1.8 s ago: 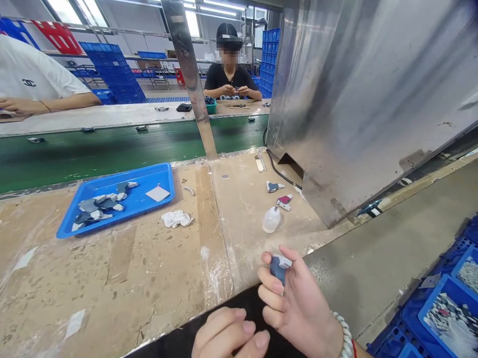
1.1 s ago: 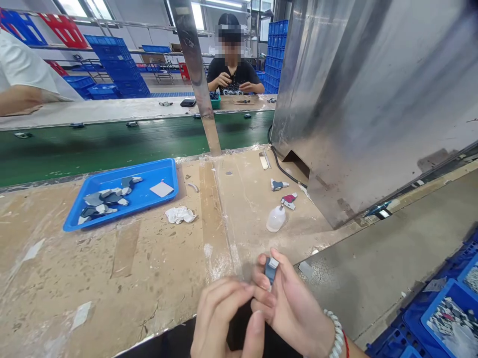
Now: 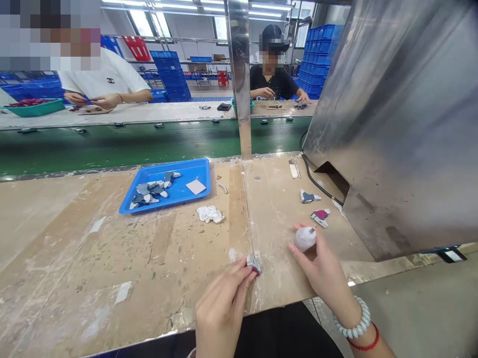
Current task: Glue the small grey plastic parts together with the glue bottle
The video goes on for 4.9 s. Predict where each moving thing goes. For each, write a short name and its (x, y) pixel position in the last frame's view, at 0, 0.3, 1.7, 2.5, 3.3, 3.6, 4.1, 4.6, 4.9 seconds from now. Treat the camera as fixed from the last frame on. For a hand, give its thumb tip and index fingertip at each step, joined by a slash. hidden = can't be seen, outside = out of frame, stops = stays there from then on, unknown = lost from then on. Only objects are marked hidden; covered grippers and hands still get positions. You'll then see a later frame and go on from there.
translucent glue bottle: (305, 238) (305, 246) (315, 258) (308, 262) (300, 261) (305, 264) (321, 258) (318, 255) (317, 258)
grey and white plastic part: (254, 264) (256, 271) (255, 265) (258, 268) (258, 270) (258, 270) (266, 282) (264, 275) (264, 273)
left hand: (248, 276)/(252, 272) (245, 286)/(256, 281) (247, 285)/(258, 276) (248, 287)/(261, 280) (250, 287)/(261, 282) (250, 286)/(262, 280) (260, 295)/(268, 285) (260, 278)/(266, 281) (260, 273)/(265, 283)
right hand: (293, 245)/(298, 229) (298, 258)/(304, 238) (312, 250)/(309, 250) (304, 257)/(304, 254) (298, 258)/(295, 256) (305, 258)/(303, 255) (324, 245)/(314, 249) (311, 245)/(305, 249) (306, 248)/(301, 250)

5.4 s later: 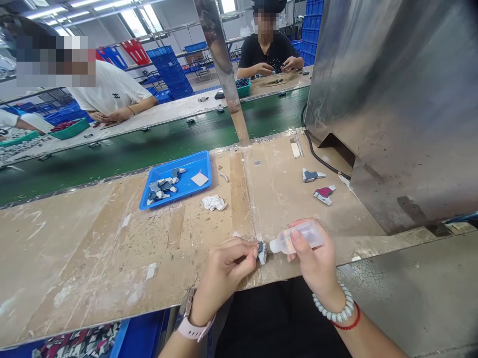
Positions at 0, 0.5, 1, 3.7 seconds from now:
translucent glue bottle: (298, 239) (298, 238) (315, 225) (302, 215)
grey and white plastic part: (262, 252) (261, 252) (263, 262) outside
left hand: (257, 250)/(264, 259) (257, 250)/(263, 261) (258, 269)/(265, 261) outside/(306, 352)
right hand: (288, 230)/(290, 232) (292, 230)/(291, 232) (315, 227)/(323, 220) outside

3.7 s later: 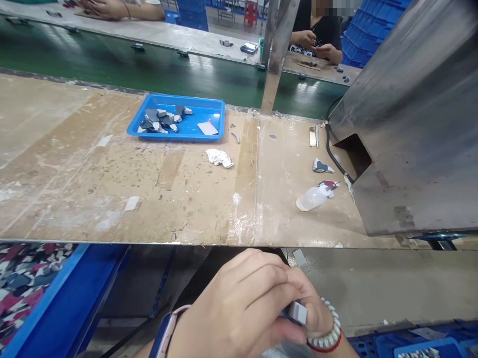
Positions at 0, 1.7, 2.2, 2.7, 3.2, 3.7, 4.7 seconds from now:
grey and white plastic part: (297, 312) (291, 214) (273, 220) (275, 214) (276, 223) (281, 227) (281, 224)
left hand: (317, 348)/(305, 300) (281, 212)/(294, 210) unknown
right hand: (303, 320)/(267, 313) (293, 205)/(277, 227) (278, 214)/(266, 229) (281, 210)/(272, 231) (284, 218)/(269, 238) (288, 221)/(276, 241) (288, 220)/(272, 238)

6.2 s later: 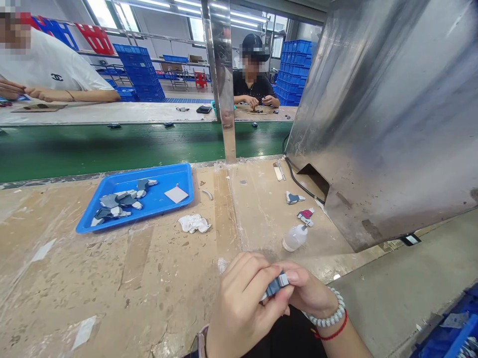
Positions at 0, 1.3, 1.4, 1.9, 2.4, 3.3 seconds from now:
left hand: (287, 284)/(285, 276) (286, 281)/(286, 275) (286, 282)/(285, 276) (286, 281)/(285, 274) (288, 280)/(284, 272) (297, 289)/(285, 273)
right hand: (281, 275)/(270, 300) (281, 275)/(272, 300) (281, 274)/(273, 301) (282, 273)/(272, 296) (280, 269)/(272, 297) (297, 257)/(266, 297)

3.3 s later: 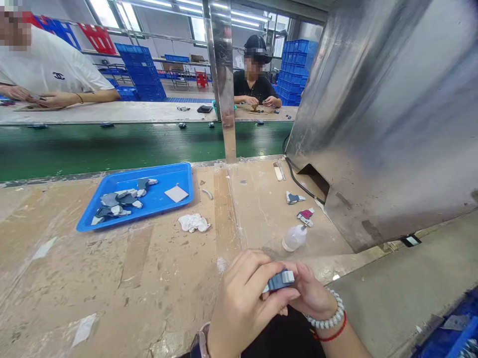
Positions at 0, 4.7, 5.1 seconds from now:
grey and magenta plastic part: (305, 216) (317, 316) (317, 351)
left hand: (296, 289)/(284, 273) (297, 338)/(305, 311) (295, 344)/(315, 339)
right hand: (296, 257)/(265, 297) (322, 294)/(320, 341) (325, 321)/outside

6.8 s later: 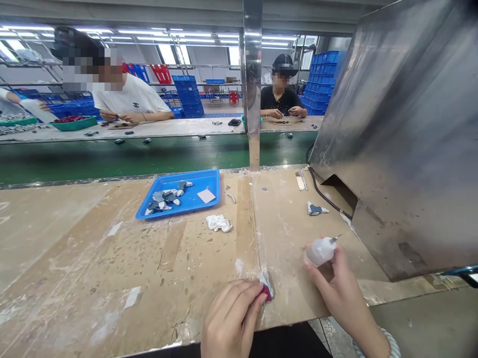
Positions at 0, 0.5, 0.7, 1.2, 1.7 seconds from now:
translucent glue bottle: (320, 252) (340, 261) (336, 281) (322, 293) (317, 292)
grey and magenta plastic part: (266, 287) (267, 296) stops
left hand: (257, 296)/(264, 292) (256, 309)/(270, 313) (254, 309)/(270, 311) (256, 311)/(270, 313) (256, 309)/(268, 315)
right hand: (308, 260)/(317, 241) (356, 253)/(342, 252) (344, 267)/(335, 271) (333, 297)/(316, 285) (334, 306)/(309, 286)

